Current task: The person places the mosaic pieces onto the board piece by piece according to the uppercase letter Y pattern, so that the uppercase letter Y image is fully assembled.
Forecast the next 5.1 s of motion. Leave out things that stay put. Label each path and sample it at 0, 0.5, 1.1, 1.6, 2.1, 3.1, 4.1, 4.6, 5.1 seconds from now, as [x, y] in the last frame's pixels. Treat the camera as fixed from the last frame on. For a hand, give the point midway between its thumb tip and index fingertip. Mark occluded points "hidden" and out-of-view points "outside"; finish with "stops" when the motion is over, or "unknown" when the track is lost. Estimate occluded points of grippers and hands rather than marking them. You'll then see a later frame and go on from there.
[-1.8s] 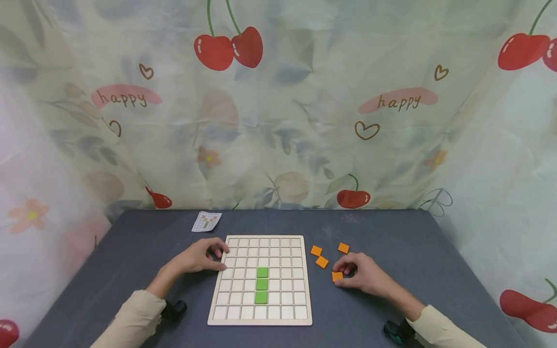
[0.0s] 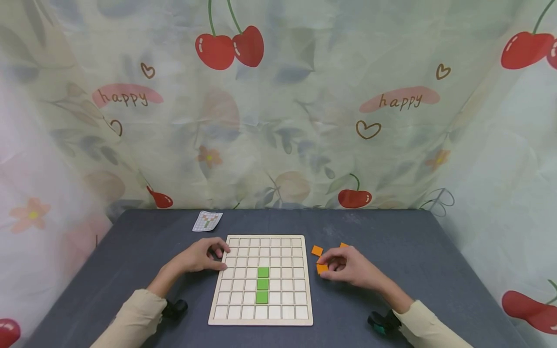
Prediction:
orange square mosaic tile: [322, 269] [308, 267] [288, 265] [269, 260] [254, 255] [243, 251] stops
right hand: [319, 267] [306, 265] [286, 264] [268, 257] [254, 252] [243, 248] [242, 247] [253, 242] [277, 247]

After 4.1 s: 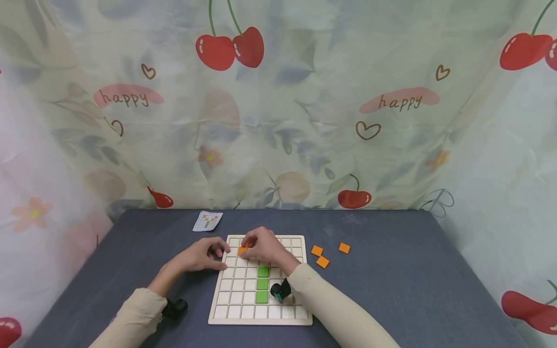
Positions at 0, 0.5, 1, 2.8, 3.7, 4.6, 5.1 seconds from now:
orange square mosaic tile: [322, 262] [322, 262] hidden [322, 262] [321, 261] [315, 259] [304, 258]
right hand: [242, 247] [253, 242] [277, 247] [320, 259] [319, 260] [313, 257] [303, 256]

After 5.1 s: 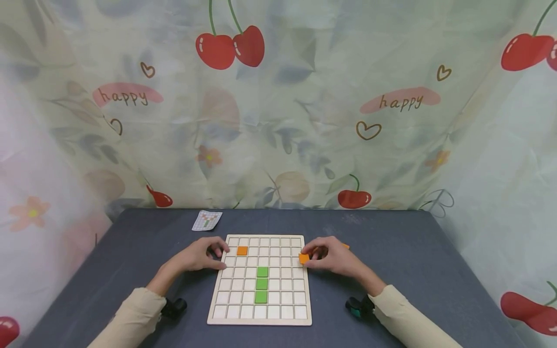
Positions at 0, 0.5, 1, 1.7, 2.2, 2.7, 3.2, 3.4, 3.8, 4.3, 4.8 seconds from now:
orange square mosaic tile: [304, 258] [291, 257] [277, 258] [262, 258] [255, 259] stops
right hand: [303, 256] [290, 255] [276, 256] [262, 256] [255, 257] [251, 258] [250, 257] [251, 257] [250, 258] [250, 258] [263, 252]

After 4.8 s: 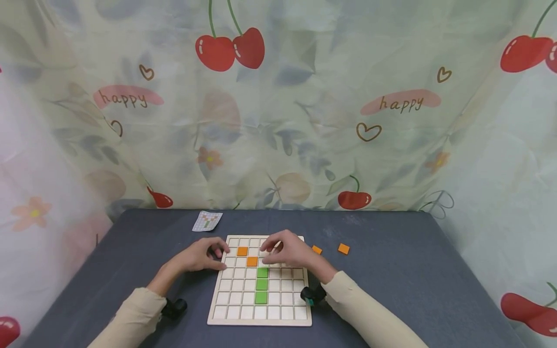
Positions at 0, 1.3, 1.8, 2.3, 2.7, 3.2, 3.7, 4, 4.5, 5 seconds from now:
orange square mosaic tile: [317, 250] [317, 250] [316, 252] [316, 251] [316, 251] [316, 250] [314, 249] [311, 248] [306, 252] [296, 256]
right hand: [264, 253] [316, 247] [314, 249] [312, 249] [311, 249] [312, 247] [310, 247] [308, 246] [302, 249] [293, 254]

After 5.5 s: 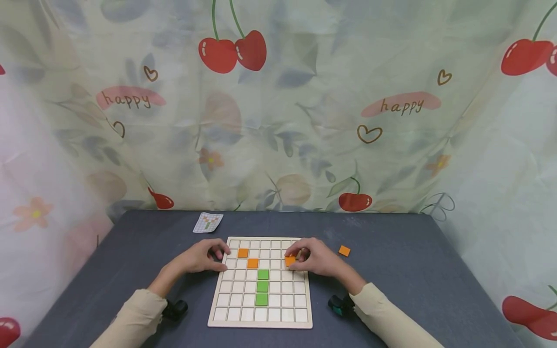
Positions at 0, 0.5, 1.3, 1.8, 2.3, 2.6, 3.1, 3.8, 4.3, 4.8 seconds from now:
orange square mosaic tile: [290, 260] [283, 261] [276, 263] stops
right hand: [287, 258] [280, 258] [273, 260] [273, 260] [273, 259] [273, 259] [272, 260] [281, 257] [302, 257] [321, 256]

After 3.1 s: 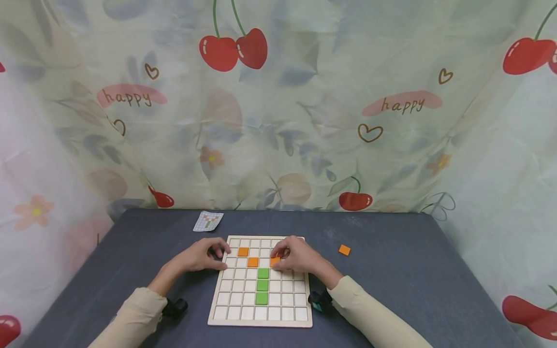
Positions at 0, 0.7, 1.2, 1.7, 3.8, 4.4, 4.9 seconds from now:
right hand: [272, 259] [281, 256] [302, 256] [321, 255] [341, 247] [341, 246] [334, 244]

